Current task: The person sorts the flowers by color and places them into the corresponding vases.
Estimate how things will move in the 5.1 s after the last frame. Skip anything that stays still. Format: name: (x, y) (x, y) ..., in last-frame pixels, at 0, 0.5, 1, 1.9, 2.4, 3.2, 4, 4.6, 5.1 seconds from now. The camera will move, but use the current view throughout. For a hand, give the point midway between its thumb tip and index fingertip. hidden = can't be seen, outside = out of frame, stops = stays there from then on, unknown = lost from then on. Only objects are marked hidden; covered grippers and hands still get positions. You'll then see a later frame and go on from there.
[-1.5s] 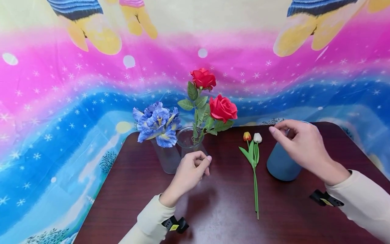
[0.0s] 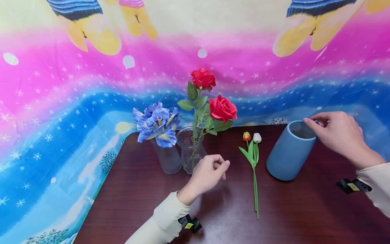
yellow-orange tulip: (254, 169) (254, 169) (254, 169) (254, 169) (254, 169) (253, 169) (251, 171) (250, 162) (250, 155)
left hand: (230, 167) (236, 170) (239, 173) (253, 173) (256, 174) (256, 174) (254, 171) (255, 163) (257, 157)
right hand: (309, 119) (308, 121) (307, 123) (310, 127) (308, 126) (307, 123) (307, 124) (309, 129) (311, 129)

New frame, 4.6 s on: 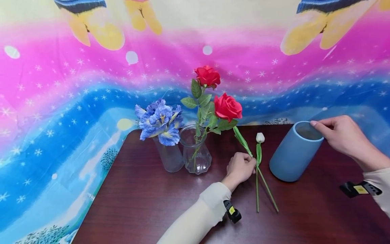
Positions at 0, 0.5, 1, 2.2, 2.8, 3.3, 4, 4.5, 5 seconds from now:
yellow-orange tulip: (255, 163) (256, 155) (258, 147) (255, 126) (256, 119) (255, 113) (254, 104) (255, 98) (269, 97)
left hand: (258, 164) (261, 157) (264, 153) (264, 134) (265, 127) (264, 118) (264, 111) (267, 105) (280, 105)

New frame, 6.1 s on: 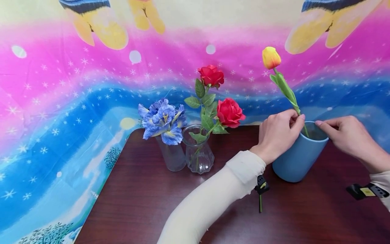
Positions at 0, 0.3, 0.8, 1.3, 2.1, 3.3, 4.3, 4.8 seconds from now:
yellow-orange tulip: (297, 110) (301, 115) (303, 118) (305, 129) stops
left hand: (306, 119) (306, 126) (305, 130) (305, 131) (299, 130) (277, 145) (263, 163) (262, 171)

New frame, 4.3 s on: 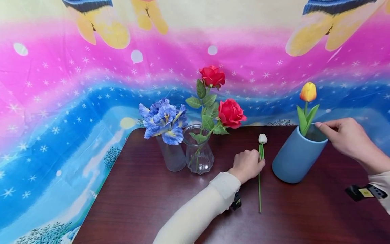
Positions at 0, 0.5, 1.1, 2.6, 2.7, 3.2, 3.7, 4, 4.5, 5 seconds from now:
white tulip: (260, 171) (260, 171) (260, 172) (256, 171) (254, 171) (255, 168) (260, 162) (264, 157) (263, 151) (262, 140)
left hand: (263, 164) (262, 172) (262, 174) (260, 173) (259, 172) (258, 169) (261, 166) (264, 164) (267, 158) (266, 146)

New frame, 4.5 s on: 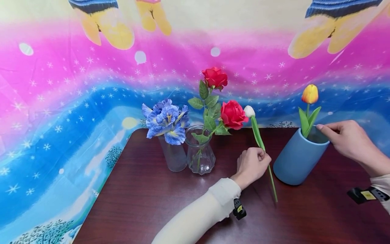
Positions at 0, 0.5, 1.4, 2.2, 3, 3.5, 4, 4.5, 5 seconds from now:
white tulip: (265, 152) (264, 141) (259, 124) (262, 115) (269, 108) (273, 103) (285, 104) (296, 110) (304, 116)
left hand: (269, 160) (268, 148) (265, 130) (269, 121) (276, 113) (281, 109) (290, 109) (301, 115) (308, 124)

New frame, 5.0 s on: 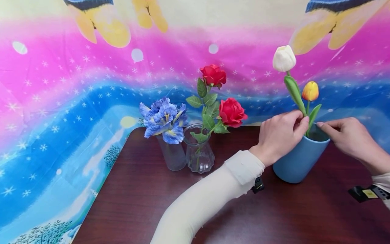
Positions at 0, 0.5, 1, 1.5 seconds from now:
white tulip: (304, 114) (306, 120) (307, 123) hidden
left hand: (308, 122) (309, 130) (309, 134) unknown

